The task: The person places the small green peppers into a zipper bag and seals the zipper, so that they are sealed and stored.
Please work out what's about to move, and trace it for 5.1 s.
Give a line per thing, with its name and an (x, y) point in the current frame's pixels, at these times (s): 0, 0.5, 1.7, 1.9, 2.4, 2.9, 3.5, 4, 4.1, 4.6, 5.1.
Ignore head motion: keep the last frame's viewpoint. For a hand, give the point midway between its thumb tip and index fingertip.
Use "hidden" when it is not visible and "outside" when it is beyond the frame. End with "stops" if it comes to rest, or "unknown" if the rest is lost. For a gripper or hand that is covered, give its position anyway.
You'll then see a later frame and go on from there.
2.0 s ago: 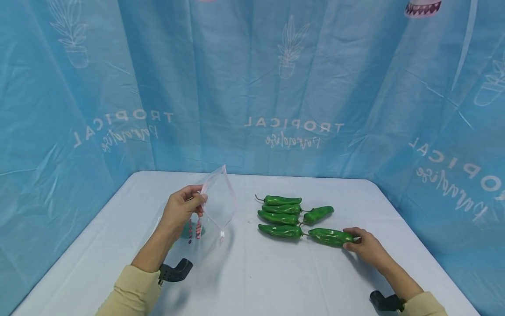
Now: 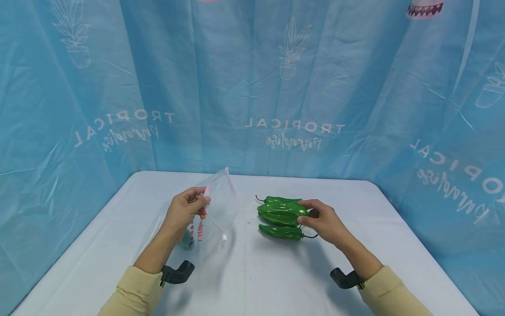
green pepper: (284, 212) (265, 207) (241, 205) (238, 204) (233, 206) (228, 210) (198, 229) (184, 232) stops
right hand: (292, 211) (273, 205) (249, 202) (246, 201) (240, 202) (234, 202) (234, 201) (249, 203) (254, 204) (273, 213) (282, 222)

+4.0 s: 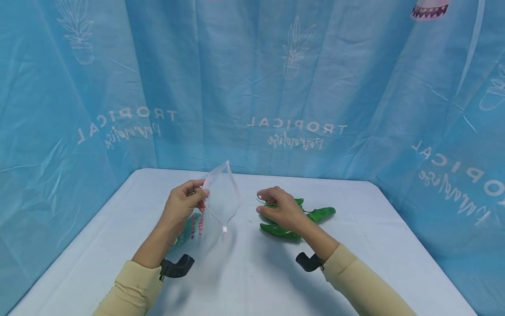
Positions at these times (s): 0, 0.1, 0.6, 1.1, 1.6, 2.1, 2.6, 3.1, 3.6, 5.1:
green pepper: (280, 231) (280, 231) (280, 231) (280, 231) (280, 231) (282, 231) (284, 231) (284, 225) (282, 217) (253, 200)
right hand: (252, 202) (256, 203) (275, 212) (284, 222) (288, 227) (290, 230) (291, 232) (292, 226) (289, 217) (261, 199)

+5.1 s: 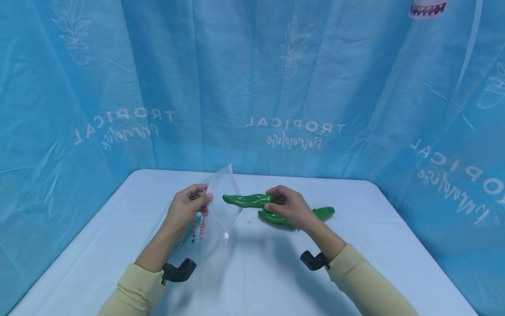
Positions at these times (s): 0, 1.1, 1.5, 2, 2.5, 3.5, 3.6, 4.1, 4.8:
green pepper: (249, 201) (237, 200) (234, 201) (230, 200) (223, 211) (204, 217) stops
right hand: (260, 200) (244, 197) (240, 197) (234, 197) (230, 195) (259, 198) (263, 199) (280, 209) (285, 216)

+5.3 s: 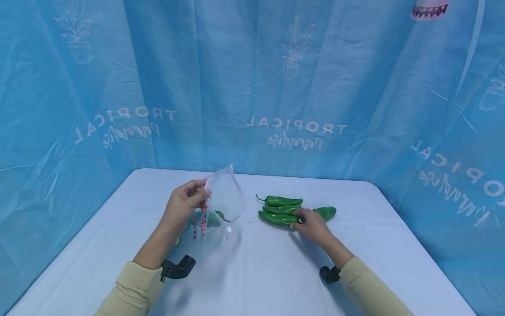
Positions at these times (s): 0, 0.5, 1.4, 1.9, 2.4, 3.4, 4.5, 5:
green pepper: (279, 219) (280, 219) (281, 214) (280, 208) (276, 204) (245, 207) (229, 210) (224, 211)
right hand: (286, 219) (285, 220) (289, 215) (290, 208) (286, 204) (256, 204) (233, 204) (225, 206)

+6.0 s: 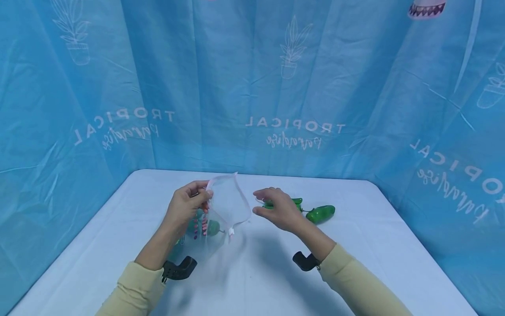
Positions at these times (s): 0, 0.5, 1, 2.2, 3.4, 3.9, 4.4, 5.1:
green pepper: (320, 214) (320, 214) (320, 214) (318, 215) (324, 226) (323, 228) (318, 224) (298, 216)
right hand: (248, 202) (273, 204) (296, 203) (315, 205) (322, 223) (321, 227) (315, 222) (296, 214)

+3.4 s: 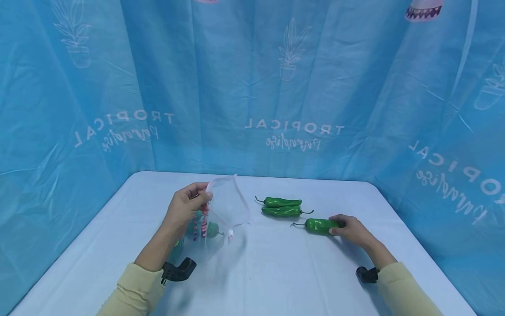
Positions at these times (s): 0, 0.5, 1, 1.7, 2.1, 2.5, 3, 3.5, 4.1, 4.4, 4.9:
green pepper: (323, 226) (322, 229) (317, 224) (296, 216) (284, 210) (271, 209) (253, 209) (241, 209) (233, 210) (229, 210) (221, 217)
right hand: (322, 224) (320, 228) (314, 223) (296, 215) (284, 211) (270, 208) (253, 208) (242, 207) (231, 207) (226, 208) (220, 209)

